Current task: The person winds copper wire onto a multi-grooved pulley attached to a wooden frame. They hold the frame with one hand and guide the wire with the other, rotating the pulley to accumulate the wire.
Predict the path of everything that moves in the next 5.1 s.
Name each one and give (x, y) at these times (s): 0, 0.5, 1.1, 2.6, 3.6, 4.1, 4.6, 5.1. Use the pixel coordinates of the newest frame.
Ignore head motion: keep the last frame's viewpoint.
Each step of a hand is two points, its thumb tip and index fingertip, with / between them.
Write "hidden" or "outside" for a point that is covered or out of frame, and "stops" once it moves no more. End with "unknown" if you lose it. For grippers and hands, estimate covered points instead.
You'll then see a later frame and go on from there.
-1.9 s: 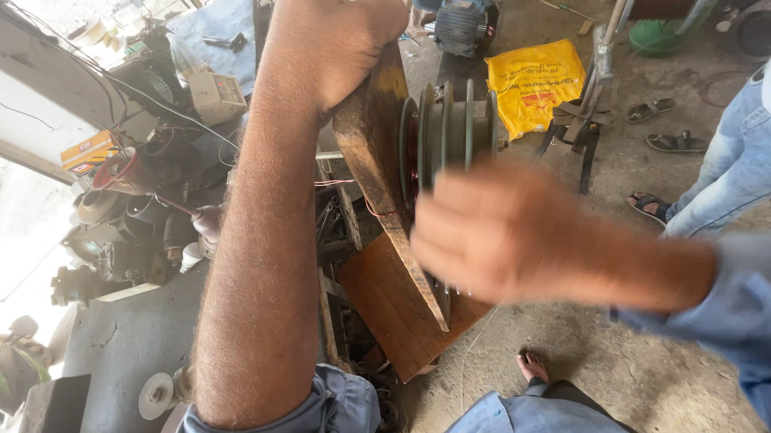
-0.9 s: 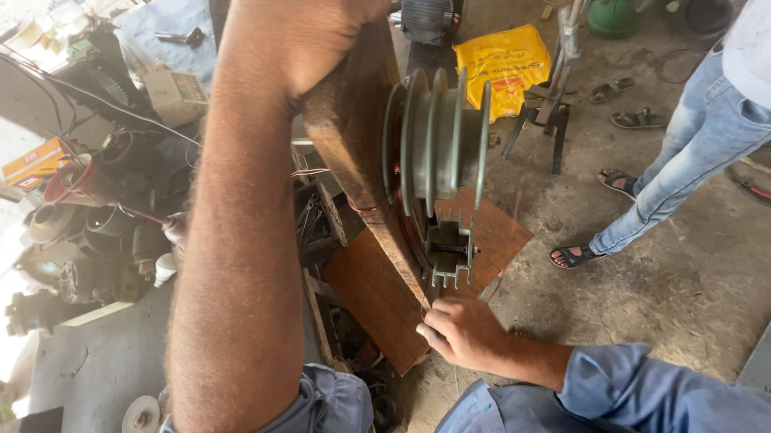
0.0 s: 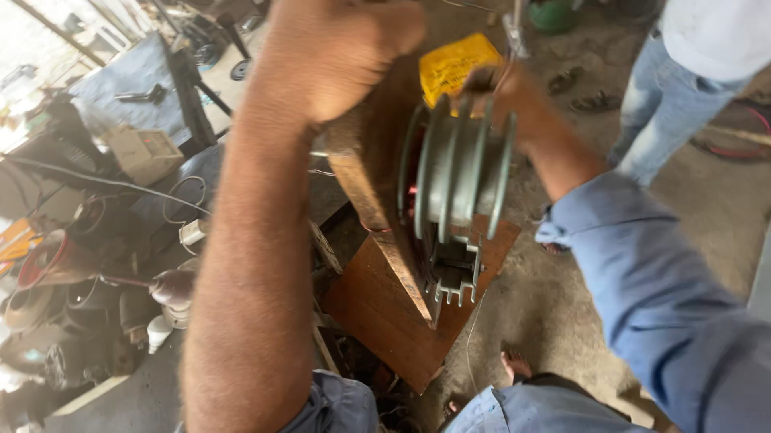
copper wire: (412, 190) (378, 199) (372, 211) (400, 188) (396, 190) (394, 183) (315, 237) (380, 184)
left hand: (401, 38)/(393, 43) (309, 84)/(290, 88) (311, 79)/(306, 41) (313, 64)/(307, 71) (305, 85)/(309, 42) (286, 75)/(285, 74) (291, 77)/(287, 35) (259, 82)/(256, 89)
right hand: (454, 104)/(461, 103) (455, 262)/(455, 263) (396, 322)/(399, 325) (428, 305)/(428, 310) (451, 160)/(445, 163) (419, 318)/(435, 322) (321, 219)/(375, 208) (447, 226)/(448, 226)

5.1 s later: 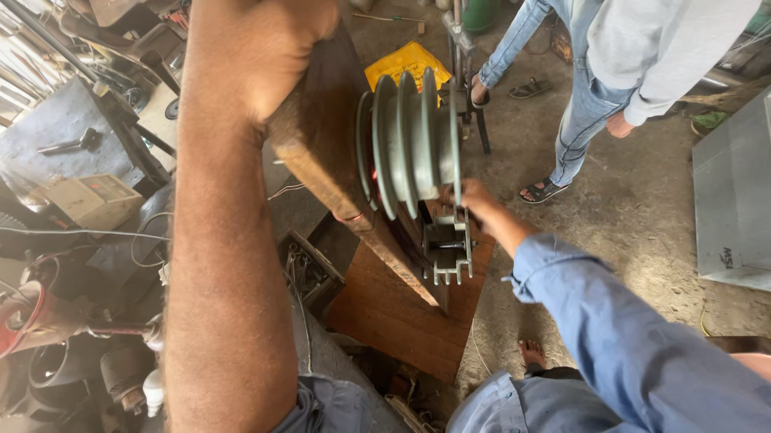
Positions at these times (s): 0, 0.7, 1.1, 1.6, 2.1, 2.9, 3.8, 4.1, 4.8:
copper wire: (373, 177) (383, 174) (383, 173) (384, 172) (384, 171) (396, 166) (410, 170) (405, 171) (388, 196)
left hand: (318, 18)/(312, 29) (327, 7)/outside (346, 20)/outside (333, 10)/outside (326, 32)/outside (320, 17)/outside (354, 20)/(346, 31) (352, 7)/(344, 25) (358, 48)/outside
right hand: (448, 205)/(448, 204) (445, 289)/(454, 288) (375, 177)/(419, 145) (358, 173)/(428, 109) (420, 114)/(422, 103) (439, 314)/(451, 316) (461, 209)/(461, 206) (449, 301)/(460, 310) (428, 90)/(449, 94)

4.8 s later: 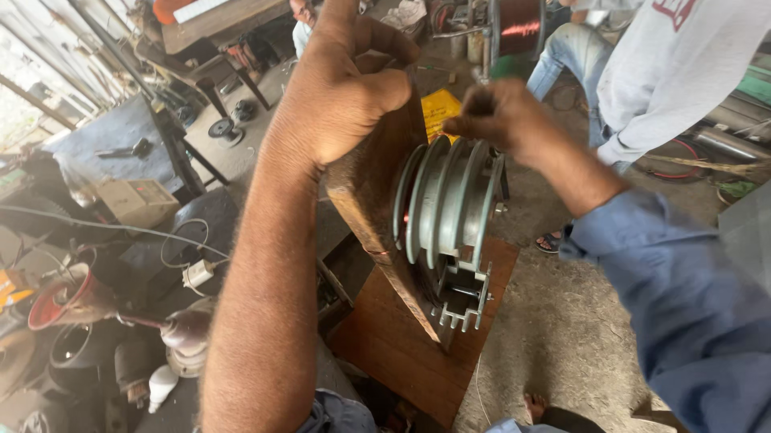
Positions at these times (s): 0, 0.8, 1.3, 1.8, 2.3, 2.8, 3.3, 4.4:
copper wire: (406, 220) (425, 218) (445, 216) (418, 209) (392, 239) (376, 241) (396, 199) (408, 215)
left hand: (397, 90)/outside (436, 92)/(420, 33) (381, 72)/outside (365, 76)/outside (348, 107)/(335, 88) unknown

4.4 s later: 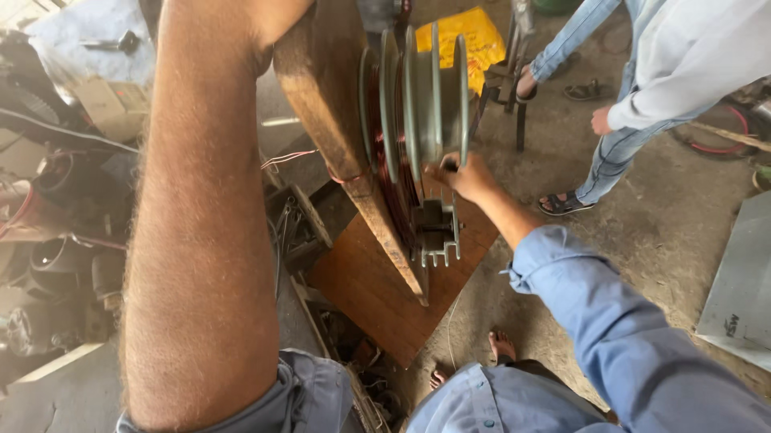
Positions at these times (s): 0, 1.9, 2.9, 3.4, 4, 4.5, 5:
copper wire: (392, 150) (366, 143) (369, 143) (374, 154) (362, 137) (380, 145) (381, 139)
right hand: (431, 167)/(448, 175) (430, 288)/(440, 290) (434, 259)/(442, 261) (441, 211)/(444, 211) (421, 270)/(429, 271) (423, 88)/(431, 80) (428, 282)/(435, 286)

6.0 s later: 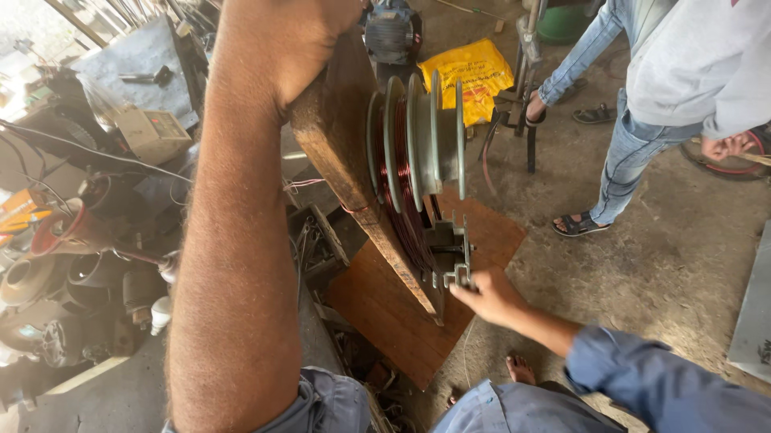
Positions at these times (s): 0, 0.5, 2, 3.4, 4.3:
copper wire: (400, 174) (419, 163) (412, 163) (391, 173) (394, 163)
left hand: (351, 2)/(340, 20) (359, 4)/outside unknown
right hand: (455, 291)/(471, 301) (448, 209)/(462, 214) (462, 266)/(470, 267) (452, 303)/(464, 303) (379, 109)/(412, 66)

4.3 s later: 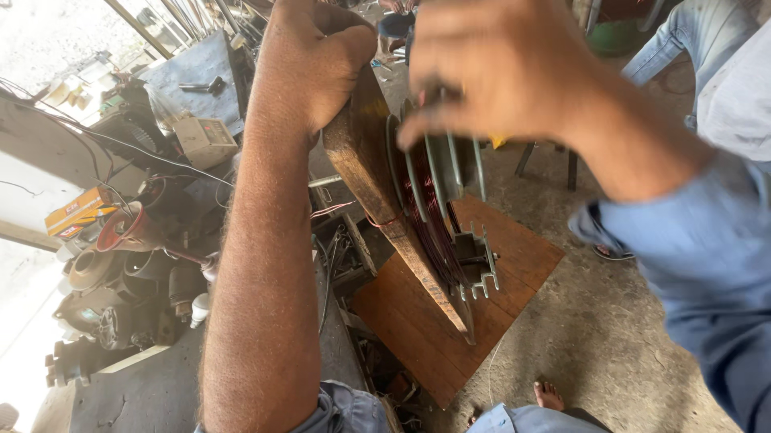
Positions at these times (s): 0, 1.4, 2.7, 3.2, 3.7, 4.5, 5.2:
copper wire: (422, 186) (460, 171) (428, 188) (460, 201) (428, 189) (444, 182) (440, 185)
left hand: (361, 46)/(359, 28) (420, 12)/outside (397, 27)/(382, 39) (413, 47)/outside (388, 50)/(380, 60) (400, 38)/outside (392, 56)/outside
right hand: (410, 133)/(445, 92) (486, 293)/(495, 293) (482, 317)/(495, 323) (468, 170)/(516, 144) (481, 256)/(486, 254) (484, 279)/(493, 274) (455, 101)/(465, 101)

